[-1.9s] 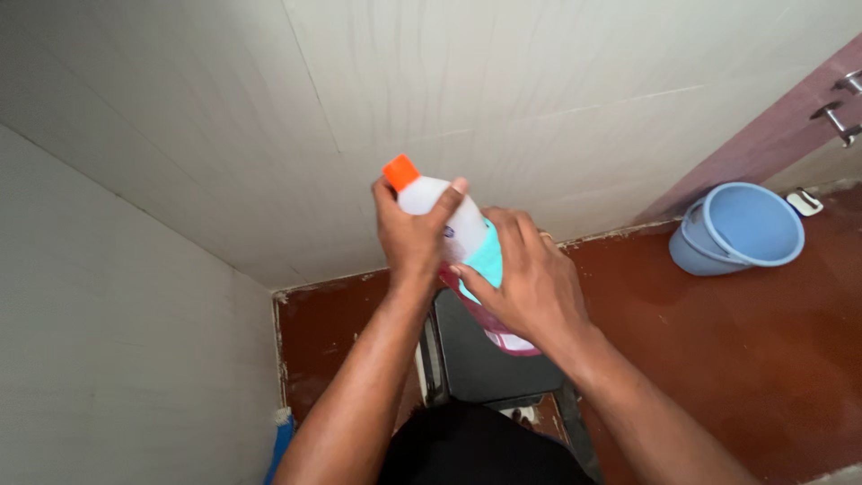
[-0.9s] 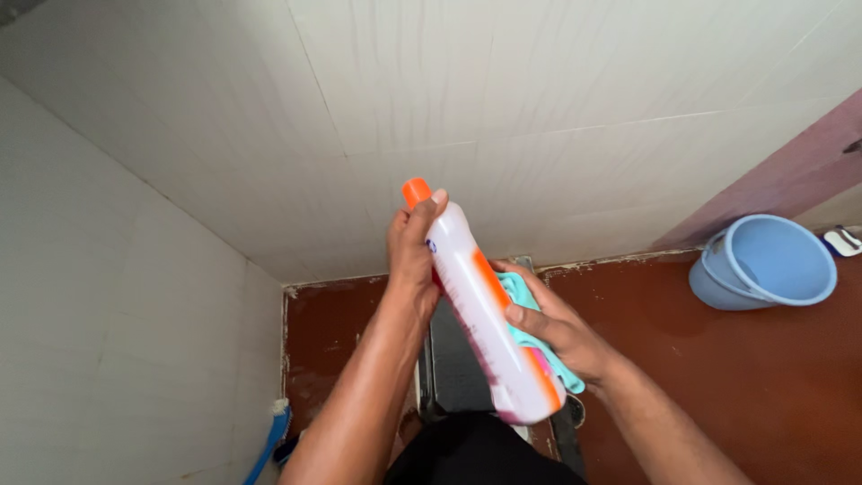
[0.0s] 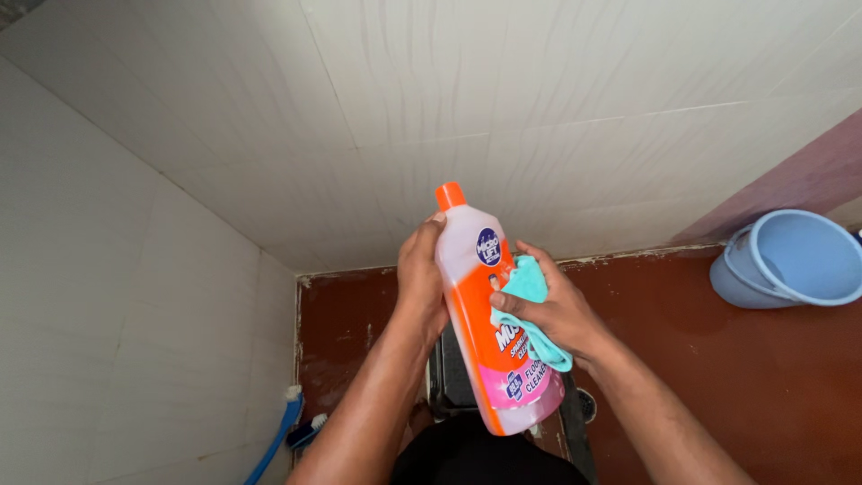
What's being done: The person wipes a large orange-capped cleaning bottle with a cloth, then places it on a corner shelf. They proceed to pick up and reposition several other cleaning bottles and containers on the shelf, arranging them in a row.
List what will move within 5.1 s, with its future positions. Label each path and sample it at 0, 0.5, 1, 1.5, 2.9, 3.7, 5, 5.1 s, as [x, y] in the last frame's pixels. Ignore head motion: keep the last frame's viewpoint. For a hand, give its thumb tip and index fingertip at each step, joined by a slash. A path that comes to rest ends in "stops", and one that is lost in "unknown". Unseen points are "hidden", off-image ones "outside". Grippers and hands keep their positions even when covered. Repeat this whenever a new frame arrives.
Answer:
orange-capped floor cleaner bottle: [494, 317] [493, 293] [503, 291] [505, 290] [490, 292] [470, 282] [477, 256] [480, 255]
turquoise cloth: [529, 307] [523, 276] [525, 242] [526, 255] [485, 276] [528, 219] [471, 297] [476, 293]
left hand: [438, 217]/[456, 212] [466, 224]/[463, 190] [479, 222]/[488, 189] [456, 217]/[498, 186] [418, 232]/[473, 188] [406, 230]/[462, 179] [475, 236]/[454, 167] [477, 227]/[457, 162]
right hand: [495, 297]/[517, 246] [509, 273]/[557, 215] [514, 240]/[547, 184] [502, 269]/[540, 217] [450, 311]/[456, 259] [524, 202]/[522, 174] [460, 314]/[466, 262] [466, 307]/[473, 258]

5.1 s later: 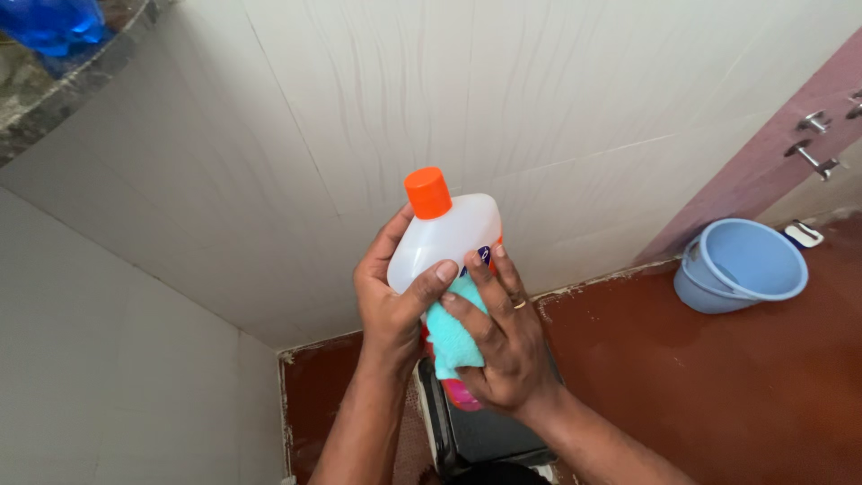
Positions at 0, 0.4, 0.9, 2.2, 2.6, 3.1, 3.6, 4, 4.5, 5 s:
orange-capped floor cleaner bottle: [455, 290] [453, 294] [457, 293] [455, 299] [459, 299] [469, 325] [456, 304] [445, 290] [447, 296] [443, 286]
turquoise cloth: [457, 327] [479, 292] [482, 277] [483, 261] [522, 298] [528, 314] [488, 291] [453, 312] [457, 269] [479, 275]
left hand: [448, 263]/[424, 204] [436, 259]/[419, 204] [435, 252]/[417, 202] [414, 250]/[397, 212] [405, 253]/[396, 212] [437, 247]/[398, 241] [400, 220]/[392, 227] [384, 224]/[379, 229] stops
right hand: [450, 343]/[449, 293] [469, 309]/[489, 245] [468, 301]/[503, 229] [470, 274]/[486, 209] [494, 321]/[489, 256] [499, 330]/[485, 283] [464, 307]/[499, 248] [431, 349]/[433, 295] [444, 285]/[465, 227] [469, 282]/[490, 234]

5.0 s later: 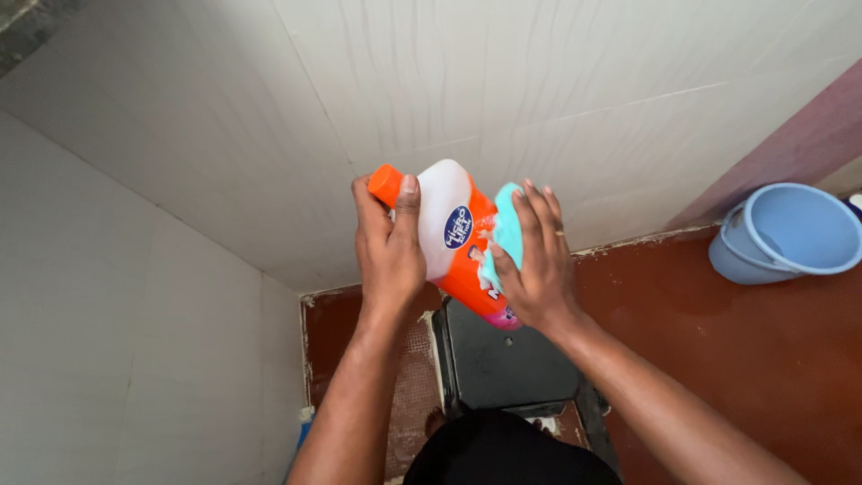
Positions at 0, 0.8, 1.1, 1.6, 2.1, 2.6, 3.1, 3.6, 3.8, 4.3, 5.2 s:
orange-capped floor cleaner bottle: [465, 249] [468, 255] [473, 264] [470, 270] [484, 272] [479, 283] [484, 283] [484, 289] [479, 290] [476, 288] [469, 280]
turquoise cloth: [505, 237] [498, 237] [495, 233] [539, 268] [511, 246] [526, 266] [510, 242] [521, 263] [528, 274] [484, 258] [465, 240]
left hand: [405, 180]/[397, 187] [400, 191]/[395, 191] [408, 195]/[404, 192] [388, 194]/[385, 189] [424, 196]/[418, 194] [410, 202]/[409, 194] [420, 204]/[415, 194] [405, 203]/[405, 201] [397, 207]/[397, 205] [400, 211]/[398, 213] [389, 215]/[388, 219]
right hand: [494, 245]/[520, 192] [489, 229]/[510, 189] [482, 218]/[495, 186] [532, 233]/[531, 242] [510, 213]/[511, 203] [503, 285]/[513, 223] [492, 273]/[487, 213] [498, 290]/[494, 252] [508, 302]/[504, 259] [471, 287]/[488, 226] [467, 268]/[452, 219]

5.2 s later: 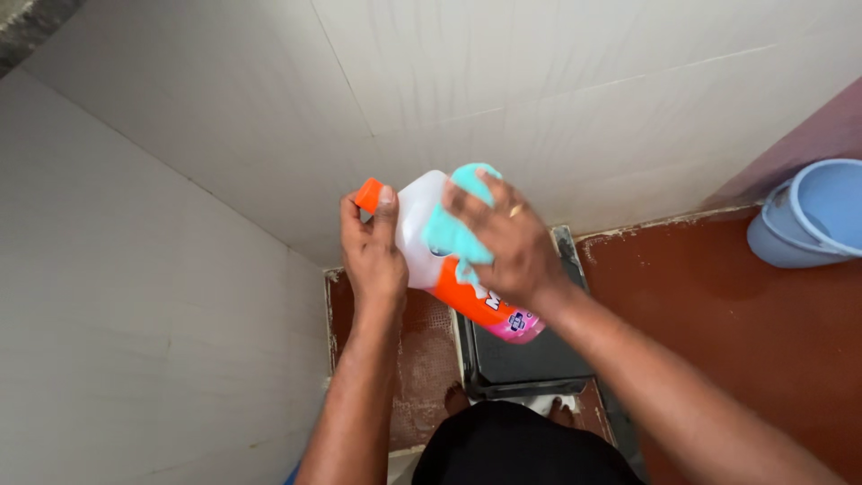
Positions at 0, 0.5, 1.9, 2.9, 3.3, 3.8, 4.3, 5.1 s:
orange-capped floor cleaner bottle: [465, 260] [464, 259] [456, 249] [448, 234] [452, 233] [442, 233] [448, 233] [450, 249]
turquoise cloth: [461, 220] [442, 235] [455, 226] [471, 257] [458, 247] [463, 260] [465, 264] [489, 243]
left hand: [384, 192]/[385, 196] [383, 189]/[384, 191] [370, 179]/[369, 183] [348, 179]/[350, 184] [352, 177]/[354, 184] [336, 183]/[342, 191] [344, 182]/[349, 190] [365, 187]/[364, 189]
right hand: [462, 248]/[447, 197] [430, 283]/[406, 245] [457, 262]/[429, 199] [464, 302]/[447, 255] [444, 288]/[445, 227] [452, 295]/[434, 267] [465, 312]/[446, 257] [486, 250]/[494, 197]

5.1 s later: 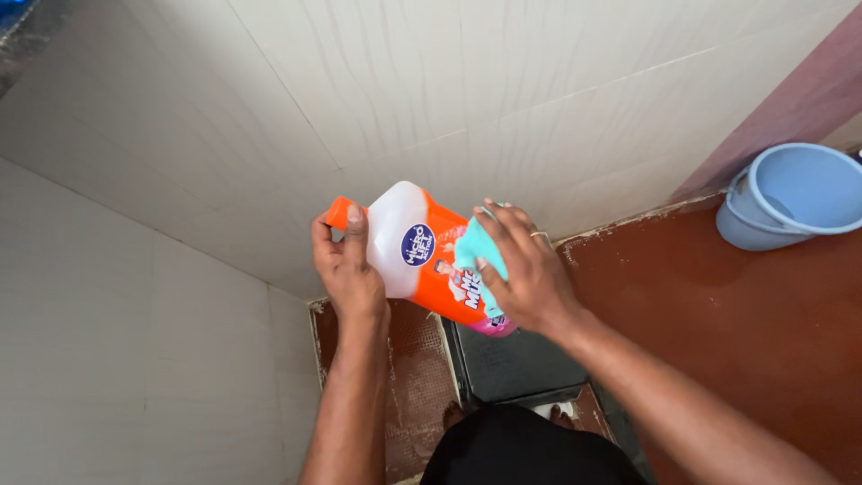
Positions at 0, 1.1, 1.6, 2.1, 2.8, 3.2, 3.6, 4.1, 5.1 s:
orange-capped floor cleaner bottle: [442, 263] [438, 248] [443, 250] [433, 263] [454, 282] [423, 267] [422, 259] [425, 260] [457, 264]
turquoise cloth: [481, 253] [425, 237] [434, 251] [479, 256] [484, 253] [478, 268] [479, 265] [529, 260] [562, 271]
left hand: [352, 210]/[352, 211] [328, 213]/[338, 215] [330, 213]/[345, 217] [334, 223]/[343, 224] [349, 229]/[358, 230] [313, 233]/[323, 233] [313, 232]/[322, 234] [303, 229]/[322, 230] [368, 224]/[322, 202]
right hand: [478, 260]/[481, 207] [413, 274]/[413, 206] [421, 293]/[418, 227] [475, 261]/[484, 208] [471, 239]/[470, 227] [467, 296]/[475, 243] [469, 300]/[475, 241] [524, 240]/[510, 224] [545, 271]/[563, 233]

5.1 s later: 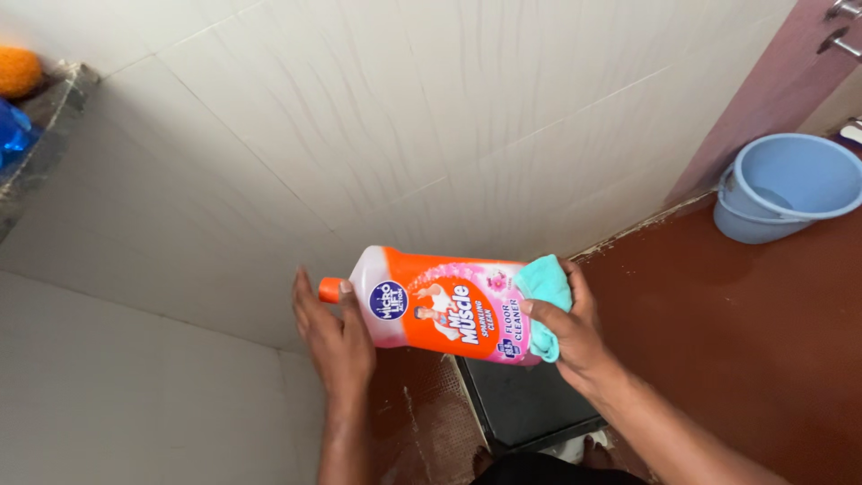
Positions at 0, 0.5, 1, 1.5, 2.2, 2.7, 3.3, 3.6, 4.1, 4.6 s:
orange-capped floor cleaner bottle: [438, 307] [506, 310] [485, 303] [485, 302] [501, 314] [499, 321] [491, 342] [502, 351] [499, 342] [480, 331]
turquoise cloth: [544, 300] [544, 297] [539, 314] [467, 309] [537, 317] [572, 309] [483, 335] [542, 331] [549, 318] [516, 322]
left hand: [345, 280]/[301, 264] [517, 353]/[499, 264] [503, 326]/[464, 281] [503, 330]/[460, 284] [523, 342]/[481, 299] [519, 353]/[482, 303] [520, 356]/[499, 332] [518, 374]/[504, 320] [511, 366]/[487, 313] [495, 354]/[468, 308]
right hand: [526, 303]/[540, 263] [544, 329]/[526, 253] [526, 377]/[521, 266] [465, 331]/[460, 288] [537, 338]/[522, 293] [592, 327]/[556, 302] [480, 349]/[478, 311] [501, 292]/[514, 299] [531, 264]/[521, 269] [509, 334]/[508, 283]

